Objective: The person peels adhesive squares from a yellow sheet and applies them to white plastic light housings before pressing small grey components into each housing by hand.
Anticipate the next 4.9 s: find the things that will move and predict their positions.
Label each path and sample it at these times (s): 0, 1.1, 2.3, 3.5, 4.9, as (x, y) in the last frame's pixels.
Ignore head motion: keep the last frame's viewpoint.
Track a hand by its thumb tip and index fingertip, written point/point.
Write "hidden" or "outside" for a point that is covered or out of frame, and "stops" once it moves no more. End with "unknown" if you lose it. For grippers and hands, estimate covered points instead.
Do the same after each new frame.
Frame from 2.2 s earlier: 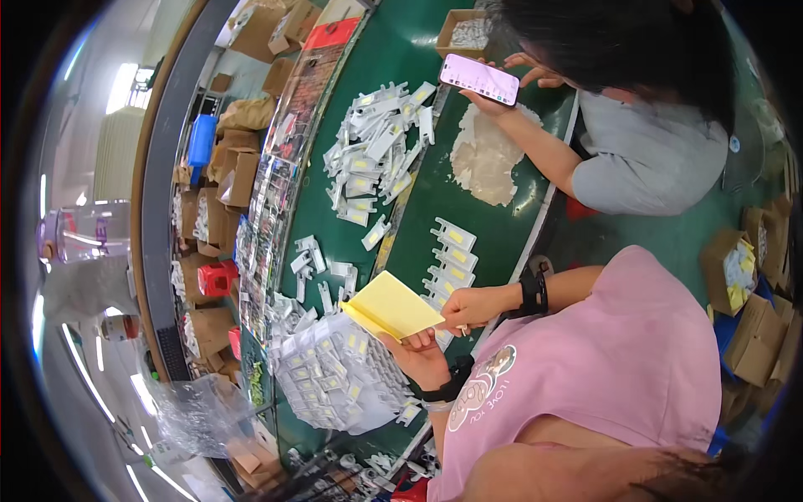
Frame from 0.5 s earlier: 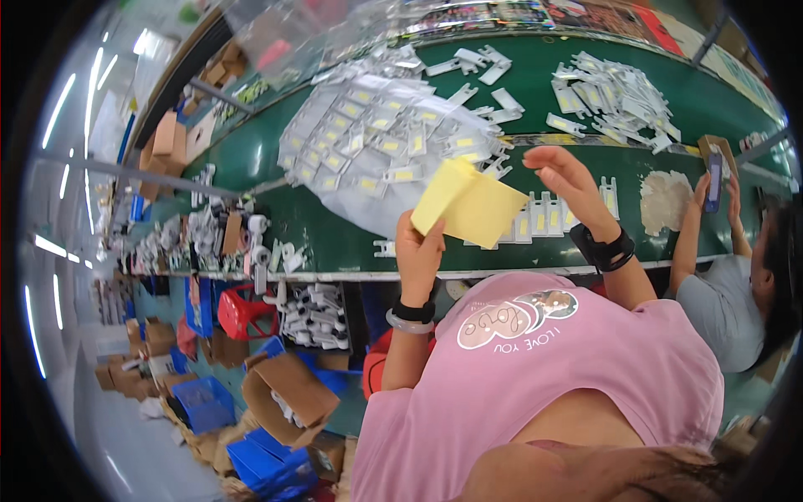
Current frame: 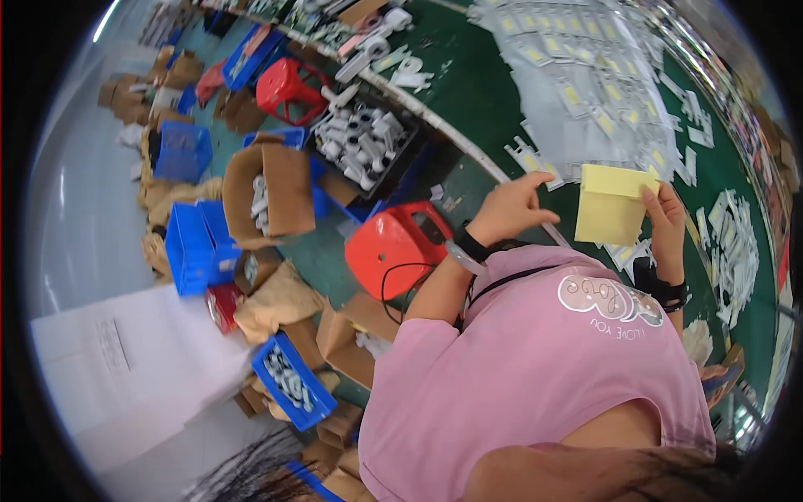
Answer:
yellow adhesive sheet: (614, 203) (561, 204) (610, 179) (505, 44) (510, 29)
left hand: (552, 213)/(547, 181) (303, 340)/(306, 335) (609, 151)/(605, 152) (514, 25)/(518, 35) (498, 5)/(506, 14)
right hand: (644, 192)/(635, 187) (587, 179)/(581, 178) (660, 178)/(668, 173) outside outside

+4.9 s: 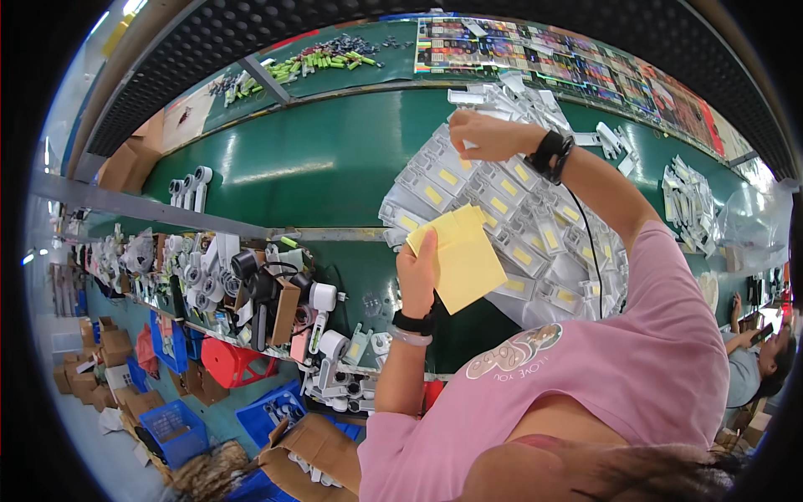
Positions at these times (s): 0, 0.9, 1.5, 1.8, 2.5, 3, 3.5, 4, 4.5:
yellow adhesive sheet: (460, 259) (463, 265) (463, 263) (468, 266) (462, 265) (484, 284) (504, 304) (501, 305) (466, 300)
left hand: (427, 234)/(436, 231) (438, 236)/(446, 235) (435, 237)/(442, 235) (437, 243)/(440, 240) (436, 236)/(436, 233) (470, 245)/(465, 237) (479, 276)/(481, 265) (460, 277)/(472, 273) (421, 284)/(433, 281)
right hand: (461, 157)/(464, 149) (461, 219)/(463, 210) (478, 204)/(481, 196) (472, 141)/(471, 135) (450, 219)/(453, 206) (491, 243)/(497, 222) (534, 268)/(536, 250) (571, 233)/(574, 219) (472, 135)/(472, 131)

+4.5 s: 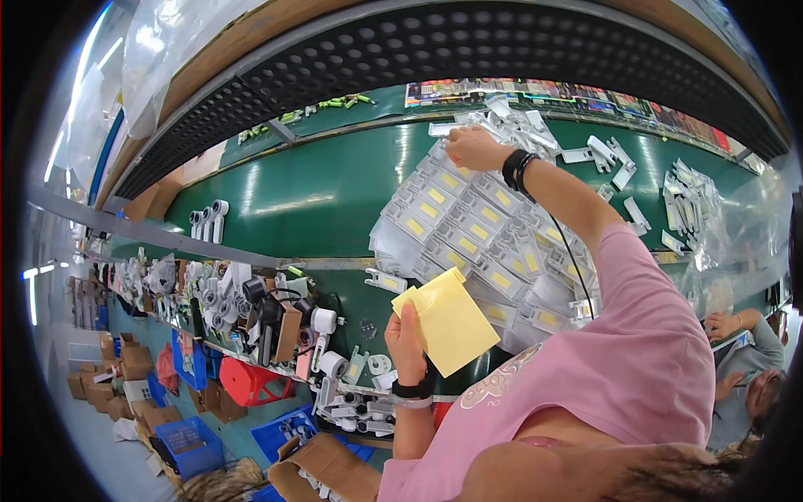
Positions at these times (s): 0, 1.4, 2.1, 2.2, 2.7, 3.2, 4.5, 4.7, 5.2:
yellow adhesive sheet: (448, 321) (466, 321) (476, 341) (475, 340) (487, 338) (502, 349) (496, 328) (495, 326) (500, 333)
white plastic light housing: hidden (485, 146) (475, 227) (475, 225) (493, 235) stops
left hand: (404, 306)/(418, 304) (424, 305)/(437, 300) (434, 324)/(447, 318) (434, 324)/(446, 318) (452, 318)/(465, 314) (474, 317)/(484, 315) (460, 309)/(473, 306) (461, 308)/(474, 304) (464, 305)/(480, 304)
right hand: (458, 163)/(458, 158) (483, 160)/(480, 148) (488, 241)/(494, 227) (486, 237)/(493, 224) (494, 245)/(496, 236) (499, 312)/(504, 308) (492, 236)/(489, 230) (487, 229)/(486, 222) (483, 298)/(480, 294)

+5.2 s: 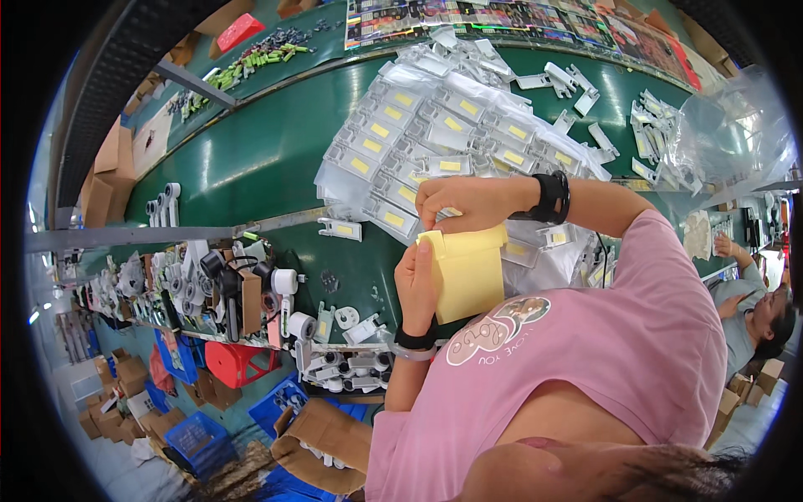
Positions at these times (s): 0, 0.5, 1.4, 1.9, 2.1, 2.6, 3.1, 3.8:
yellow adhesive sheet: (465, 270) (463, 269) (454, 269) (445, 266) (446, 266) (449, 269) (483, 284) (488, 286)
left hand: (421, 243)/(440, 241) (427, 241)/(441, 239) (406, 239)/(427, 244) (399, 239)/(419, 241) (398, 240)/(418, 241) (404, 244)/(423, 244) (451, 247)/(456, 265) (483, 260)/(477, 256)
right hand: (441, 233)/(437, 230) (446, 233)/(450, 221) (458, 123)/(458, 113) (441, 132)/(439, 121) (437, 106)/(434, 93) (457, 103)/(458, 100) (497, 223)/(499, 215) (501, 250)/(502, 238)

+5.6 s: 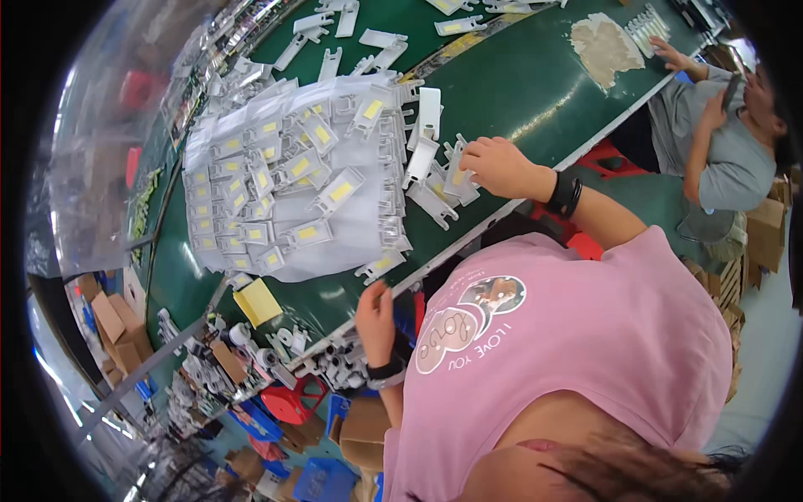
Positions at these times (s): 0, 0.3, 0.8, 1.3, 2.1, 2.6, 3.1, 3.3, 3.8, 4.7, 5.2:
white plastic light housing: (420, 162) (420, 162) (426, 167) (424, 59) (383, 41) stops
white plastic light housing: (429, 113) (429, 113) (429, 113) (429, 113) (449, 122) (488, 123) (488, 122) (492, 125) (485, 118) (500, 118) (500, 118)
white plastic light housing: (415, 136) (415, 136) (415, 136) (415, 136) (425, 123) (431, 116) (457, 118) (458, 113) (495, 103) stops
white plastic light housing: (459, 171) (463, 176) (463, 176) (463, 176) (463, 176) (463, 176) (463, 176) (463, 176) (463, 174) (463, 169) (482, 140)
left hand: (382, 293)/(376, 284) (444, 246)/(433, 234) (447, 231)/(437, 218) (450, 179)/(436, 166) (447, 140)/(434, 127) (438, 141)/(419, 122) (432, 136)/(429, 112) (442, 138)/(434, 116) (478, 130)/(462, 117) (462, 195)/(449, 194) (469, 192)/(454, 185)
right hand: (475, 176)/(466, 168) (450, 162)/(439, 155) (430, 149)/(424, 146) (437, 60)/(436, 53) (458, 111)/(445, 106) (522, 117)/(518, 115) (523, 133)/(521, 128) (526, 138)/(526, 133) (516, 136)/(511, 124) (470, 177)/(467, 163) (479, 132)/(472, 124)

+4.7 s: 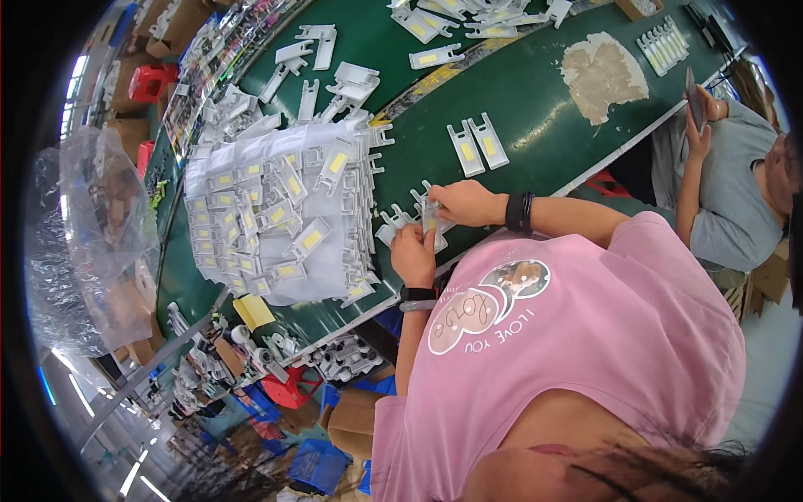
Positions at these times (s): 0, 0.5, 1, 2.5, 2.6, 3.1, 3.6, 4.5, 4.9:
white plastic light housing: (430, 211) (449, 185) (448, 183) (486, 163) (494, 157) (530, 142) stops
white plastic light housing: (440, 218) (440, 218) (440, 218) (478, 180) (518, 156) stops
white plastic light housing: (432, 237) (426, 234) (425, 233) (461, 190) (504, 165) stops
white plastic light housing: (403, 221) (403, 221) (402, 226) (438, 198) (447, 192) (484, 176) stops
white plastic light housing: (388, 235) (388, 235) (388, 235) (388, 235) (388, 235) (388, 235) (378, 245) (445, 192) (449, 188)
left hand: (433, 231)/(420, 230) (436, 232)/(424, 223) (440, 253)/(421, 224) (439, 215)/(420, 197) (446, 210)/(427, 193) (463, 198)/(449, 179) (389, 254)/(363, 244) (437, 199)/(417, 180) (452, 194)/(428, 179)
right hand: (440, 216)/(438, 201) (451, 172)/(444, 164) (470, 190)/(457, 179) (503, 186)/(498, 187) (509, 181)/(505, 182) (540, 164)/(536, 161) (518, 161)/(517, 159) (529, 166)/(528, 165) (532, 166)/(528, 164)

